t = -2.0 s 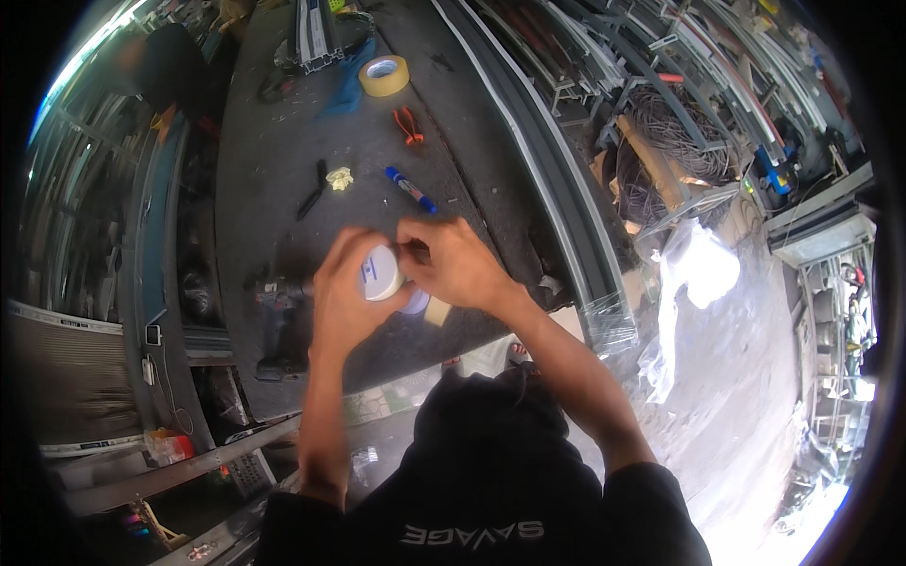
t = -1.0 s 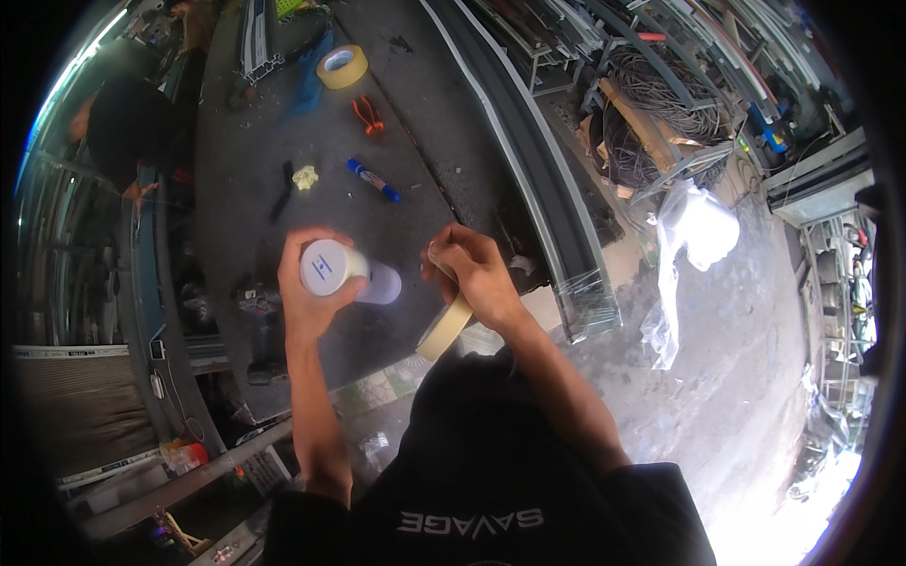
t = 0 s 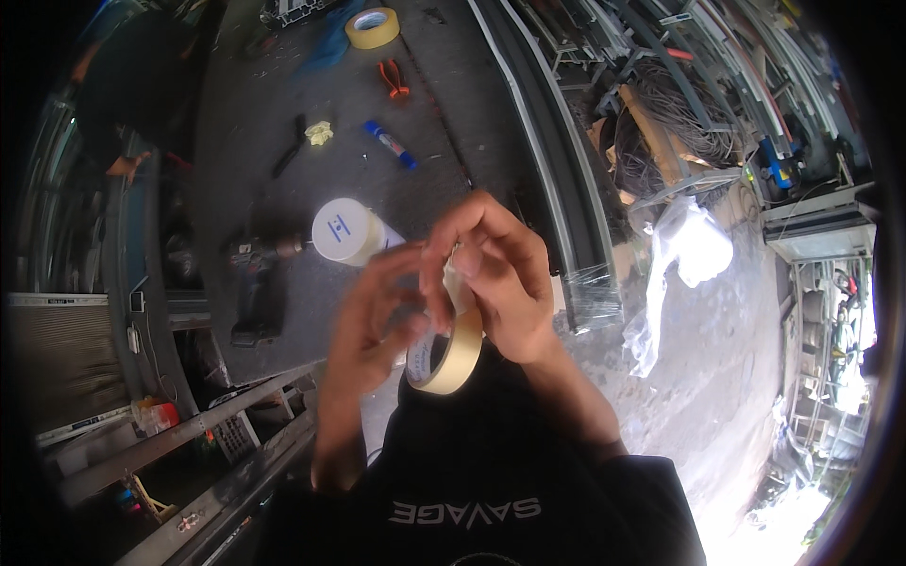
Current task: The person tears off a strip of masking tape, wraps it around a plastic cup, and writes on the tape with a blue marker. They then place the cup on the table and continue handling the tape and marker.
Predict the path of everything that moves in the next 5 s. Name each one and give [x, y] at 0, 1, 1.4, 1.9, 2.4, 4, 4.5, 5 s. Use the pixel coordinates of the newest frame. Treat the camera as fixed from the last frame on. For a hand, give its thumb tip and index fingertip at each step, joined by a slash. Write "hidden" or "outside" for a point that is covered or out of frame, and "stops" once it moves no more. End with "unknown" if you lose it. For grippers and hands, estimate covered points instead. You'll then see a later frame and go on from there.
thin cream masking tape roll: [444, 354] [427, 318] [427, 351] [471, 330] [509, 311] [479, 245] stops
blue marker: [391, 144] [391, 144] [391, 144] [391, 144] [391, 144] [391, 144] [395, 150] [358, 95]
blue marker cap: [408, 160] [408, 160] [408, 160] [408, 160] [408, 160] [408, 160] [406, 159] [378, 79]
left hand: [421, 319]/[424, 277] [404, 321]/[418, 289] [430, 368]/[416, 352] [470, 352]/[451, 332] [515, 339]/[526, 328] [501, 264]/[489, 245] [396, 151]/[407, 141] [357, 109]/[357, 99]
right hand: [457, 249]/[435, 253] [436, 326]/[442, 297] [453, 347]/[459, 332] [470, 346]/[476, 342] [520, 328]/[517, 330] [528, 342]/[536, 314] [544, 347]/[539, 337] [532, 336]/[536, 326]

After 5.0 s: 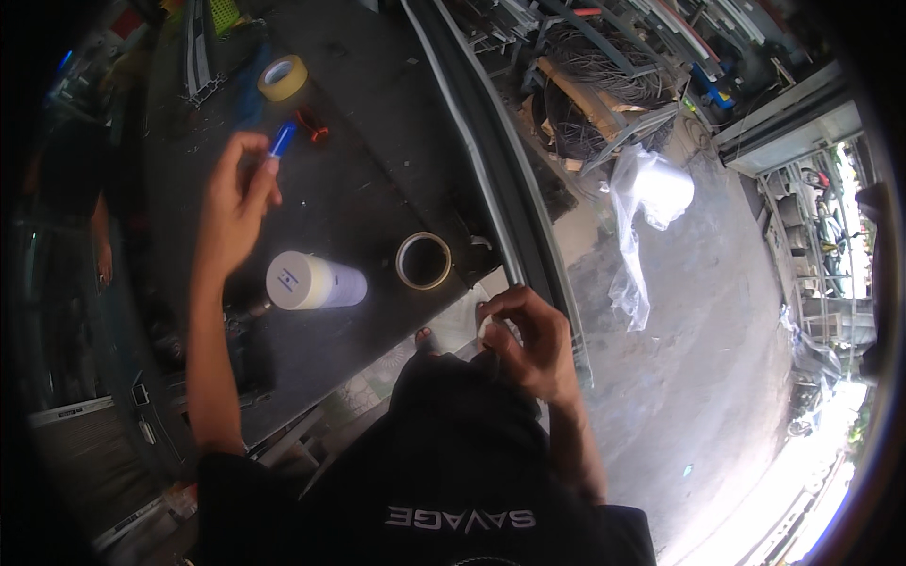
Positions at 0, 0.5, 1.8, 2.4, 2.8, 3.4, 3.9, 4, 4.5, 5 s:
blue marker: [273, 156] [396, 330] [385, 351] [384, 343] [402, 325] [400, 329] [396, 335] [396, 337] [397, 342] [411, 331]
blue marker cap: [285, 137] [407, 295] [395, 313] [387, 292] [408, 274] [405, 276] [399, 283] [399, 285] [403, 289] [420, 285]
strip of masking tape: [487, 328] hidden [400, 326] [401, 306] [444, 290] [443, 290] [437, 294] [436, 297] [423, 298] [426, 292]
left hand: [276, 169]/[274, 158] [392, 328]/[397, 292] [365, 312]/[386, 320] [378, 314]/[387, 289] [381, 311]/[401, 281] [374, 304]/[394, 278] [370, 297]/[389, 287] [369, 298]/[389, 286] [391, 318]/[418, 284] [387, 300]/[431, 293]
right hand: [489, 327]/[490, 317] [412, 317]/[435, 308] [404, 325]/[423, 310] [421, 310]/[433, 282] [459, 299]/[481, 266] [456, 295]/[482, 262] [450, 300]/[475, 263] [449, 301]/[474, 264] [438, 298]/[465, 263] [441, 294]/[470, 256]

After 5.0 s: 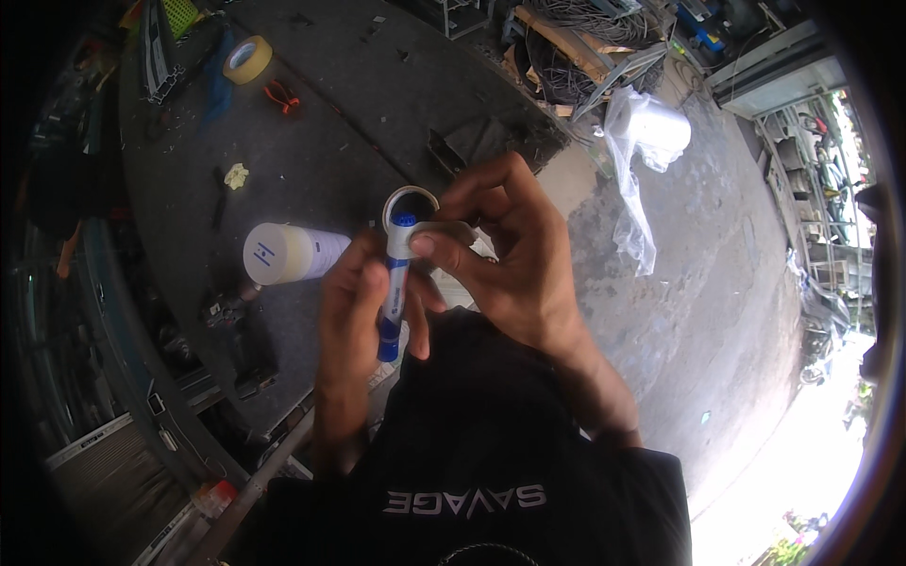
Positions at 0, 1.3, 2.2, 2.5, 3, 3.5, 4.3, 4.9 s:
blue marker: [396, 289] [406, 289] [414, 319] [414, 285] [434, 297] [357, 336] [325, 381] [505, 316]
blue marker cap: [402, 236] [409, 236] [412, 285] [416, 252] [438, 270] [344, 296] [306, 384] [292, 364]
strip of masking tape: [406, 242] [412, 241] [412, 289] [414, 255] [435, 272] [344, 296] [307, 384] [293, 362]
left hand: [363, 256]/[414, 243] [378, 261]/[430, 266] [400, 270]/[448, 326] [399, 282]/[442, 287] [430, 303]/[453, 316] [348, 329]/[391, 338] [318, 397]/[291, 372] [297, 371]/[278, 361]
right hand: [423, 242]/[451, 196] [418, 243]/[445, 191] [411, 286]/[402, 268] [429, 255]/[408, 253] [428, 256]/[407, 270] [360, 310]/[360, 283] [320, 391]/[333, 365] [513, 305]/[494, 277]

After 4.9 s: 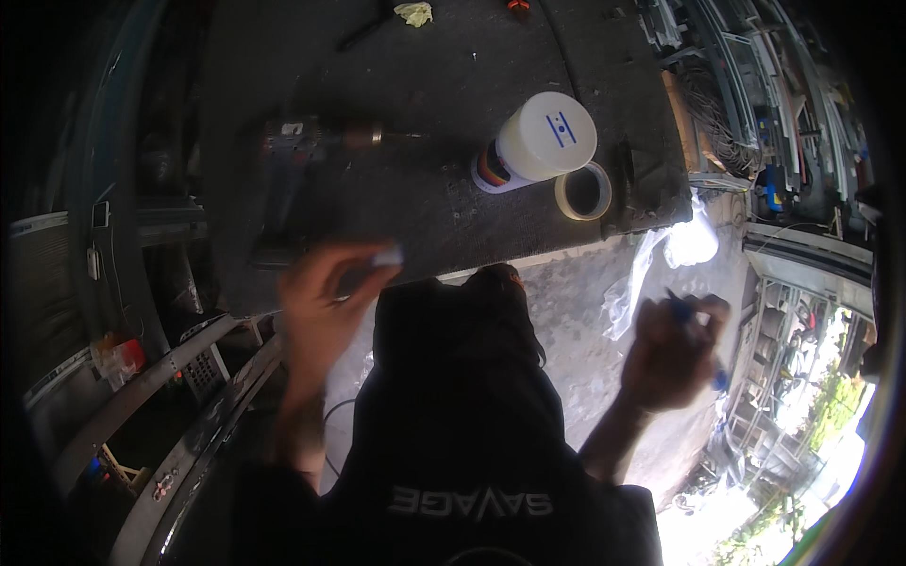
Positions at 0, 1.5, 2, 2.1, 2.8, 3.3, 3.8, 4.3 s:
blue marker: [698, 340] [466, 247] [475, 245] [475, 244] [474, 244] [477, 244] stops
blue marker cap: [382, 259] [417, 221] stops
strip of masking tape: [386, 258] [419, 220] stops
left hand: [379, 271]/[367, 246] [412, 235]/[408, 216] stops
right hand: [720, 337]/[699, 307] [428, 234]/[440, 219] [431, 233]/[445, 222] [433, 231]/[446, 220] [432, 232]/[445, 220] [436, 229]/[447, 219] stops

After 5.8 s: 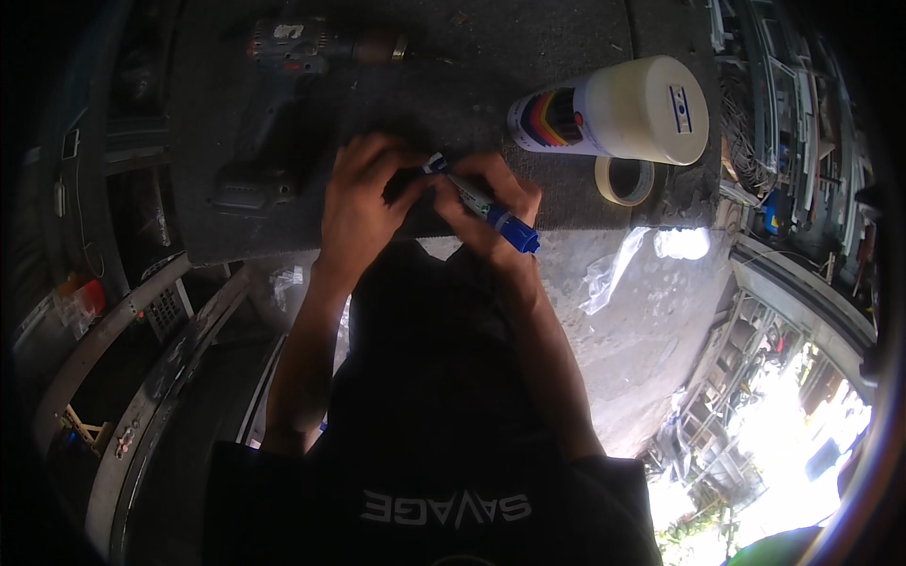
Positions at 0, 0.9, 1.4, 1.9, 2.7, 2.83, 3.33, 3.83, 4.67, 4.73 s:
blue marker: [487, 211] [565, 271] [589, 320] [620, 349] [626, 415] [617, 420] [601, 427] [604, 421] [613, 399] [610, 398]
blue marker cap: [432, 164] [434, 236] [490, 315] [534, 346] [544, 383] [536, 384] [527, 383] [527, 379] [537, 363] [533, 362]
strip of masking tape: [433, 164] [432, 236] [489, 315] [532, 346] [543, 382] [535, 382] [528, 382] [527, 378] [536, 365] [534, 364]
left hand: [419, 180]/[418, 158] [426, 256]/[424, 219] [473, 328]/[469, 289] [511, 356]/[518, 322] [512, 383]/[546, 395] [501, 386]/[530, 390] [506, 386]/[526, 392] [502, 381]/[521, 378] [500, 358]/[535, 356] [494, 359]/[522, 356]
right hand: [443, 179]/[464, 169] [489, 269]/[527, 233] [523, 354]/[547, 296] [564, 392]/[574, 320] [549, 443]/[603, 375] [525, 422]/[583, 380] [505, 415]/[565, 396] [506, 414]/[573, 391] [548, 429]/[586, 350] [542, 426]/[583, 348]

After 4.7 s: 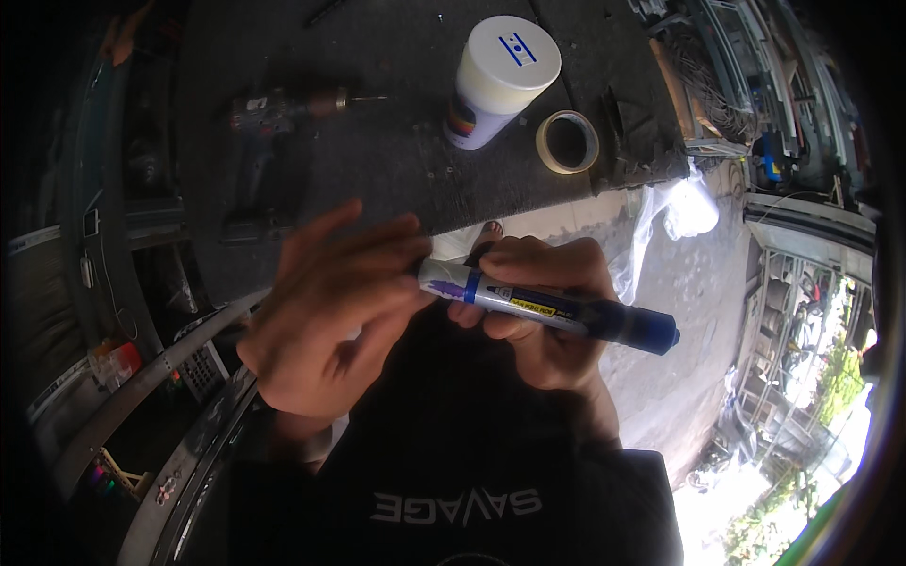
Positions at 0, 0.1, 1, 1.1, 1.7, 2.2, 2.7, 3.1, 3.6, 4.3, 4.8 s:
blue marker: [542, 307] [540, 309] [533, 266] [528, 257] [525, 239] [529, 254] [518, 271] [520, 292] [518, 296] [500, 280] [487, 292]
blue marker cap: [447, 280] [445, 281] [440, 256] [439, 251] [442, 229] [448, 231] [435, 262] [434, 290] [429, 323] [411, 297] [404, 281]
strip of masking tape: [444, 280] [444, 281] [436, 265] [435, 262] [441, 230] [448, 231] [435, 262] [434, 290] [429, 324] [412, 298] [405, 281]
left hand: [425, 290]/[420, 257] [419, 291]/[414, 262] [420, 284]/[411, 277] [416, 283]/[411, 277] [390, 268]/[388, 255] [420, 273]/[416, 254] [334, 257]/[407, 245] [345, 324]/[420, 256] [393, 387]/[424, 294] [388, 326]/[401, 285] [391, 277]/[388, 265]
right hand: [478, 346]/[497, 264] [473, 345]/[495, 264] [471, 285]/[485, 231] [478, 269]/[482, 227] [486, 250]/[486, 212] [476, 273]/[491, 212] [470, 305]/[476, 242] [485, 328]/[474, 261] [469, 337]/[463, 276] [445, 318]/[443, 270] [420, 310]/[434, 264]

